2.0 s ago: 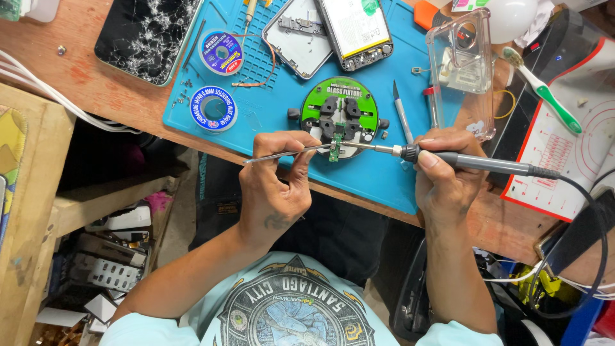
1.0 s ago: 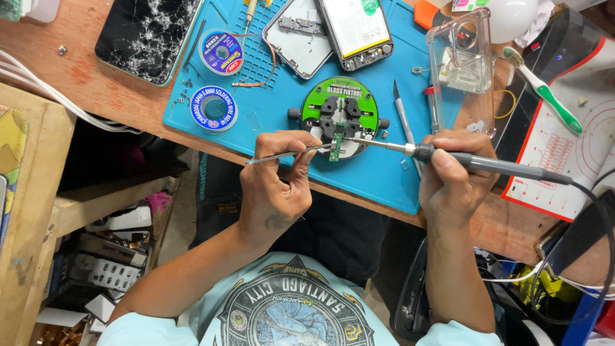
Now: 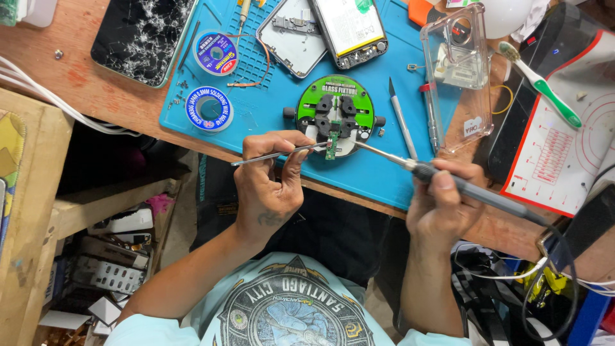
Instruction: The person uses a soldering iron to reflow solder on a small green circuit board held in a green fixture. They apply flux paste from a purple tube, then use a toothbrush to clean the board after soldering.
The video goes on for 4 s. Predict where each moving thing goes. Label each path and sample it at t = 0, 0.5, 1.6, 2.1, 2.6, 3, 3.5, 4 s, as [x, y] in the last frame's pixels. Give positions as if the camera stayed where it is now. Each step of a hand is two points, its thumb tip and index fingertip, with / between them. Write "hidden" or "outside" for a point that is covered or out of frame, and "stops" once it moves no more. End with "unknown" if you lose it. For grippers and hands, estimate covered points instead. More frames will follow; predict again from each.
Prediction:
grey soldering iron: [452, 184] [464, 188] [436, 170] [436, 171] [436, 170] [436, 169] [448, 171] [583, 282]
left hand: [306, 152]/[286, 145] [309, 152]/[290, 142] [306, 146]/[287, 138] stops
right hand: [444, 174]/[446, 168] [472, 189]/[466, 181] [422, 160]/[427, 157] [420, 162]/[427, 159] [423, 161]/[427, 156] [421, 161]/[427, 158] [445, 166]/[446, 161] [606, 300]/[614, 290]

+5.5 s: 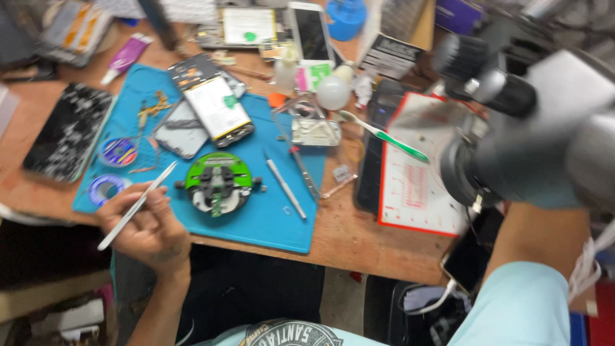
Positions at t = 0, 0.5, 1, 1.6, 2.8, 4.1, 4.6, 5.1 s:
metal tweezers: [137, 206] [130, 208] outside [46, 144] [29, 134] stops
left hand: [153, 191]/[139, 198] [159, 185]/[143, 192] [29, 188]/[18, 188] [84, 139]/[75, 136] [96, 199]/[63, 166] unknown

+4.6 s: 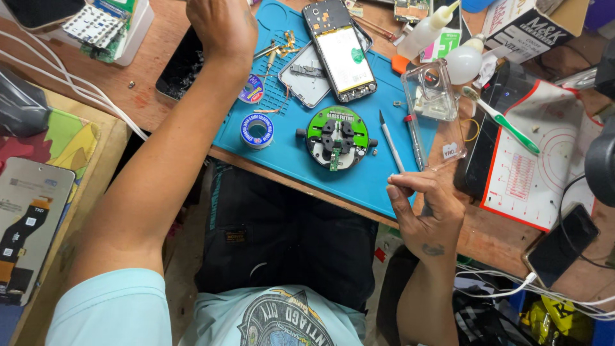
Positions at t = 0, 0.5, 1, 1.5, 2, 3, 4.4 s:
purple flux tube: hidden hidden [381, 193] [360, 199] [358, 203] [262, 188] hidden
small white tube cap: hidden hidden [335, 198] [320, 201] [317, 208] [266, 172] [308, 151]
green and white toothbrush: [501, 119] [501, 119] [501, 119] [501, 119] [501, 119] [507, 115] [363, 187]
right hand: [390, 186]/[397, 177] [388, 177]/[392, 166] [377, 202]/[374, 193] [353, 213]/[354, 198] [355, 212]/[355, 205] [512, 129]/[517, 125] [375, 213]/[363, 181]

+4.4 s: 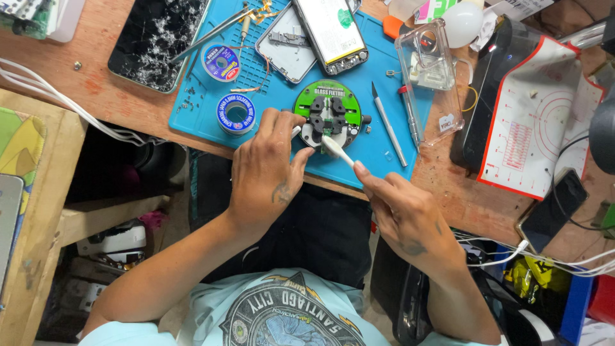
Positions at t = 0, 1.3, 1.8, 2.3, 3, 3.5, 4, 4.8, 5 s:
purple flux tube: hidden hidden [298, 165] [371, 187] [383, 147] [383, 140] [378, 140] stops
small white tube cap: [296, 131] [292, 134] [266, 138] [323, 201] [330, 155] [298, 136] stops
green and white toothbrush: [360, 170] [424, 157] [466, 115] stops
left hand: [311, 152]/[299, 124] [315, 149]/[301, 125] [281, 144]/[289, 146] [337, 205]/[330, 198] [322, 155]/[314, 150] [293, 135]/[288, 133] stops
right hand: [373, 195]/[359, 162] [426, 175]/[427, 143] [436, 157]/[442, 145] [380, 195]/[374, 182] [374, 152]/[370, 143] [366, 139]/[364, 131] [358, 140]/[359, 133] stops

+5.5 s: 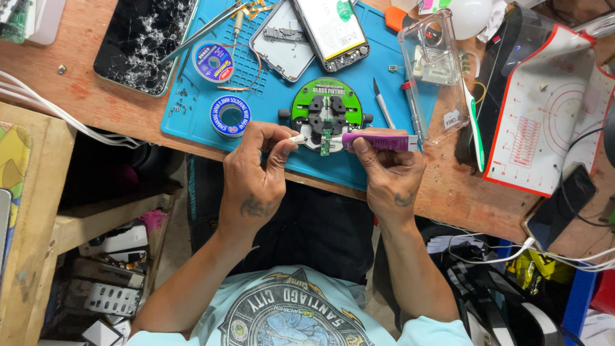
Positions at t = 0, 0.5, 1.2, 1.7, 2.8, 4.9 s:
purple flux tube: [379, 142] [381, 143] [397, 144] [396, 146] [386, 172] outside
small white tube cap: [298, 139] [298, 139] [322, 153] [327, 155] [337, 156] hidden
left hand: [295, 140]/[288, 137] [295, 139]/[288, 136] [315, 160]/[308, 150] [322, 162]/[316, 152] [335, 175]/[329, 146] [245, 102]/[229, 108]
right hand: [358, 142]/[363, 133] [360, 142]/[363, 135] [388, 147]/[383, 138] [386, 150]/[380, 140] [363, 176]/[375, 166] outside

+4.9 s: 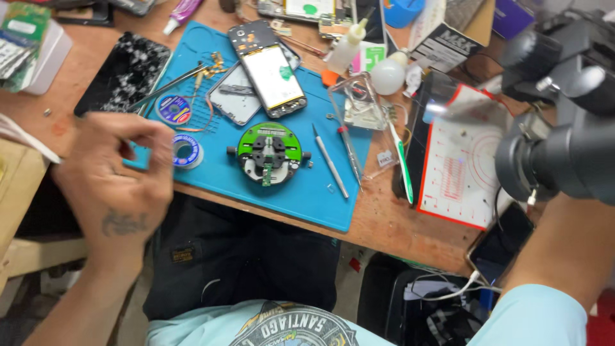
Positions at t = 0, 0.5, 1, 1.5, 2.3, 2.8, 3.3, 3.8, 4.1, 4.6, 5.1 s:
grey soldering iron: hidden hidden hidden [369, 175] [357, 171] stops
left hand: [169, 134]/[157, 139] [261, 208]/[256, 141] [256, 192]/[249, 139] [253, 187]/[244, 129] [255, 186]/[244, 140] [255, 187]/[242, 145] stops

